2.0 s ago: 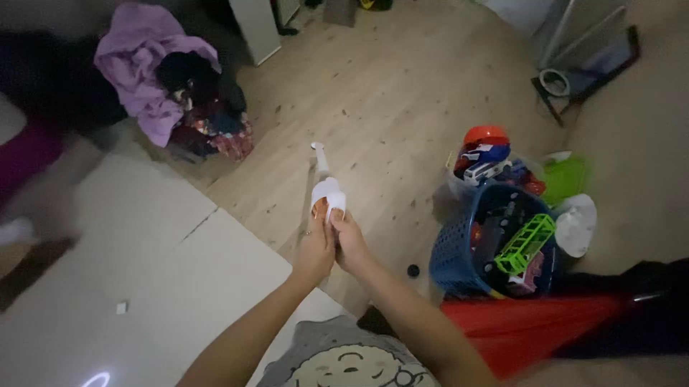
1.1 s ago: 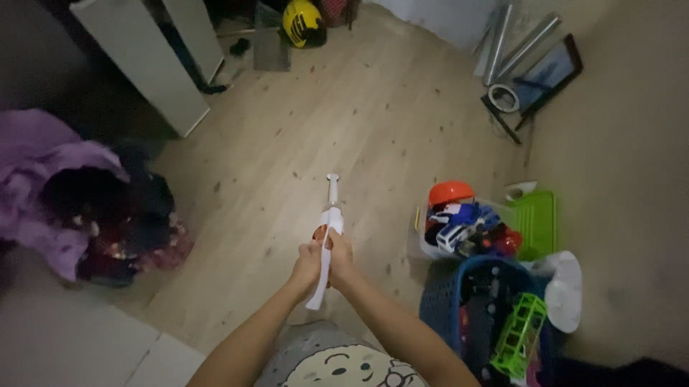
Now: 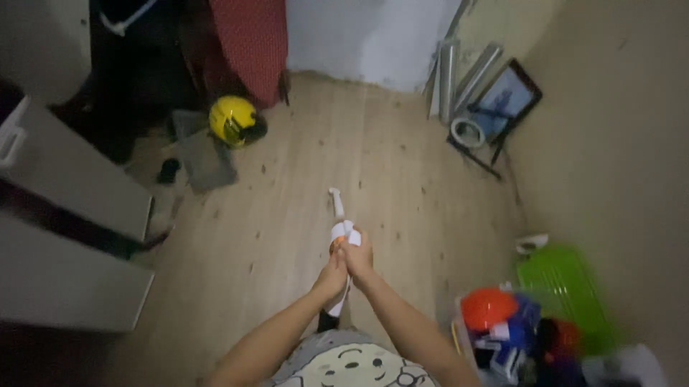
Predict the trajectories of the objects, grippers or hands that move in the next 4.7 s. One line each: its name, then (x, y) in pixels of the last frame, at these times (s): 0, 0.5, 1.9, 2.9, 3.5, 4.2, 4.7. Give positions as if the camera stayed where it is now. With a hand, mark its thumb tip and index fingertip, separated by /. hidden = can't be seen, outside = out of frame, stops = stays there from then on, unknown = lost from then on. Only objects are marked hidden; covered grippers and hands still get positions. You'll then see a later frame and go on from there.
white handheld stick vacuum: (343, 232) (342, 148) (357, 49) (338, 53) (330, 41) (329, 37) (325, 47)
left hand: (342, 250)/(341, 246) (339, 158)/(336, 163) (354, 47)/(353, 63) (338, 50)/(335, 60) (331, 41)/(325, 56) (330, 32)/(329, 47) (329, 46)/(326, 57)
right hand: (341, 240)/(351, 227) (338, 151)/(347, 142) (360, 46)/(361, 50) (335, 63)/(334, 68) (328, 49)/(327, 52) (330, 35)/(327, 37) (325, 53)/(326, 53)

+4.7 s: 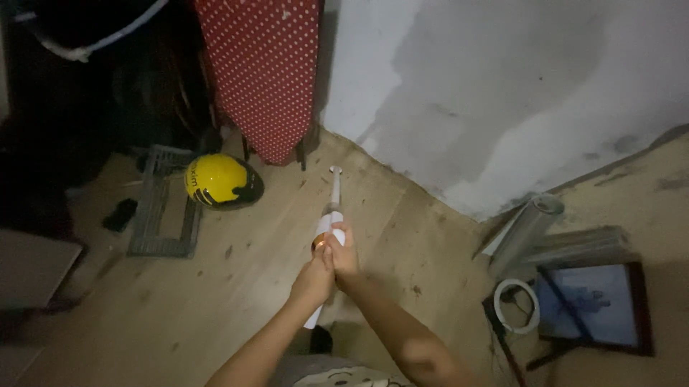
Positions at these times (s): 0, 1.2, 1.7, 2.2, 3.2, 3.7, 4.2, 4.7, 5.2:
white handheld stick vacuum: (328, 228) (318, 220) (310, 232) (283, 301) (319, 200) (375, 208) (397, 203) (377, 203) (380, 227)
left hand: (327, 248)/(324, 246) (319, 238)/(312, 234) (308, 251)/(305, 243) (272, 324)/(278, 322) (304, 222)/(306, 238) (351, 207)/(354, 217) (381, 203)/(371, 209) (366, 224)/(348, 230) (368, 238)/(361, 248)
right hand: (327, 234)/(331, 227) (319, 221)/(320, 216) (309, 237)/(309, 231) (277, 304)/(284, 292) (302, 204)/(305, 208) (352, 203)/(358, 204) (379, 198)/(380, 202) (367, 201)/(360, 205) (371, 217)/(367, 221)

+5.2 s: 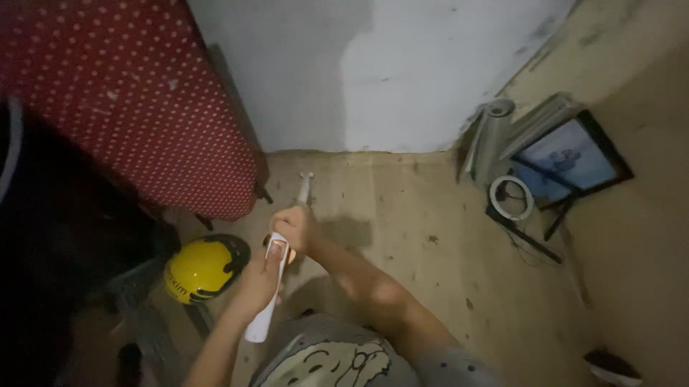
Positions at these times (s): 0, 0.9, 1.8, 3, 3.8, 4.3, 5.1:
white handheld stick vacuum: (289, 230) (333, 232) (380, 217) (407, 214) (419, 216) (426, 201) (445, 209)
left hand: (277, 248)/(284, 257) (323, 242)/(328, 253) (374, 230)/(373, 240) (400, 226)/(386, 225) (410, 226)/(399, 221) (420, 206)/(411, 201) (442, 216)/(433, 208)
right hand: (275, 226)/(276, 231) (319, 232)/(324, 234) (371, 218)/(368, 221) (398, 216)/(393, 219) (404, 216)/(400, 221) (411, 197)/(410, 203) (432, 204)/(430, 210)

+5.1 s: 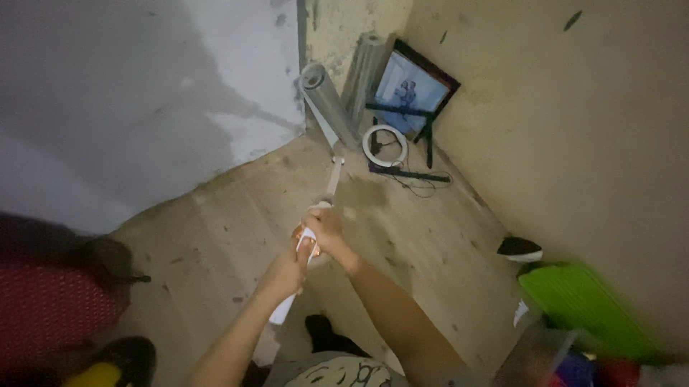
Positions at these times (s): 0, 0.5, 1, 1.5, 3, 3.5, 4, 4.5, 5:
white handheld stick vacuum: (315, 220) (318, 238) (327, 211) (329, 242) (359, 225) (360, 233) (361, 241) (367, 220) (364, 228)
left hand: (309, 239)/(303, 228) (307, 260)/(302, 248) (320, 224)/(315, 222) (321, 265)/(309, 248) (350, 243)/(347, 229) (353, 255)/(341, 243) (360, 264)/(350, 247) (367, 260)/(351, 212) (366, 261)/(360, 226)
right hand: (303, 219)/(307, 223) (304, 236)/(307, 246) (318, 207)/(319, 218) (319, 241)/(321, 249) (341, 221)/(339, 228) (347, 230)/(344, 238) (351, 238)/(350, 248) (371, 210)/(374, 203) (375, 205)/(360, 221)

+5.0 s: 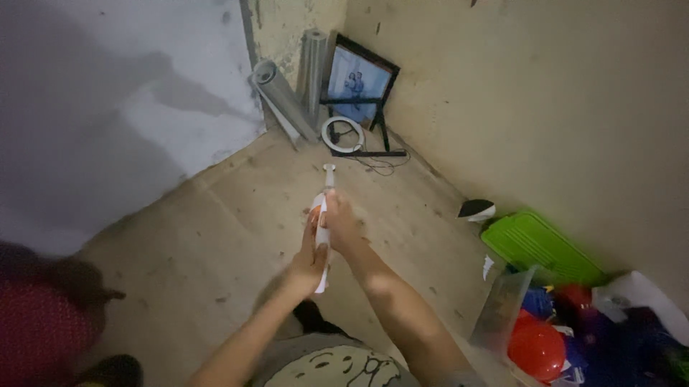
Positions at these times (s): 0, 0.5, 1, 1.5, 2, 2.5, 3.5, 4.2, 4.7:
white handheld stick vacuum: (322, 212) (318, 207) (318, 207) (316, 205) (300, 212) (295, 212) (294, 219) (285, 211) (260, 234)
left hand: (328, 241)/(314, 208) (319, 250)/(302, 221) (325, 250)/(310, 218) (333, 223)/(327, 199) (296, 231)/(307, 234) (294, 245)/(289, 217) (297, 231)/(297, 212) (287, 221)/(285, 205) (253, 244)/(254, 227)
right hand: (331, 189)/(320, 209) (312, 208)/(316, 195) (320, 200)/(323, 191) (324, 191)/(330, 187) (303, 217)/(314, 194) (292, 219)/(302, 200) (300, 223)/(305, 206) (291, 206)/(292, 194) (259, 232)/(268, 214)

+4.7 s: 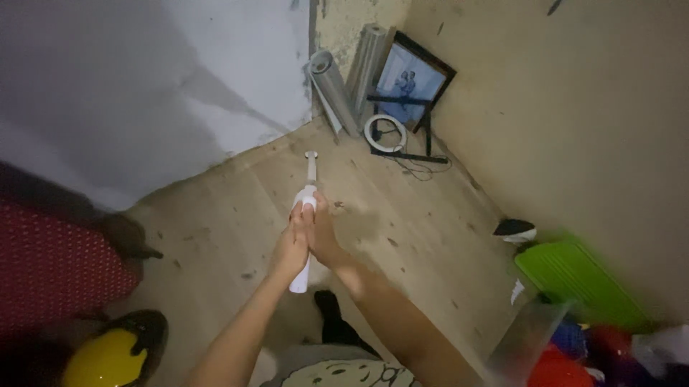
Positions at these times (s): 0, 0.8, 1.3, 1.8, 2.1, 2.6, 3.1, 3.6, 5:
white handheld stick vacuum: (306, 207) (294, 217) (295, 209) (298, 207) (296, 233) (292, 252) (287, 222) (293, 220) (284, 223)
left hand: (301, 214)/(301, 200) (283, 235)/(291, 229) (290, 229)/(297, 230) (294, 229)/(297, 230) (300, 265)/(287, 245) (307, 310)/(294, 268) (303, 266)/(283, 238) (321, 261)/(285, 230) (319, 272)/(291, 241)
right hand: (305, 206)/(314, 192) (287, 221)/(286, 208) (294, 216)/(291, 210) (294, 212)/(289, 211) (295, 238)/(290, 239) (298, 256)/(297, 258) (291, 226)/(291, 230) (297, 216)/(300, 203) (292, 215)/(288, 211)

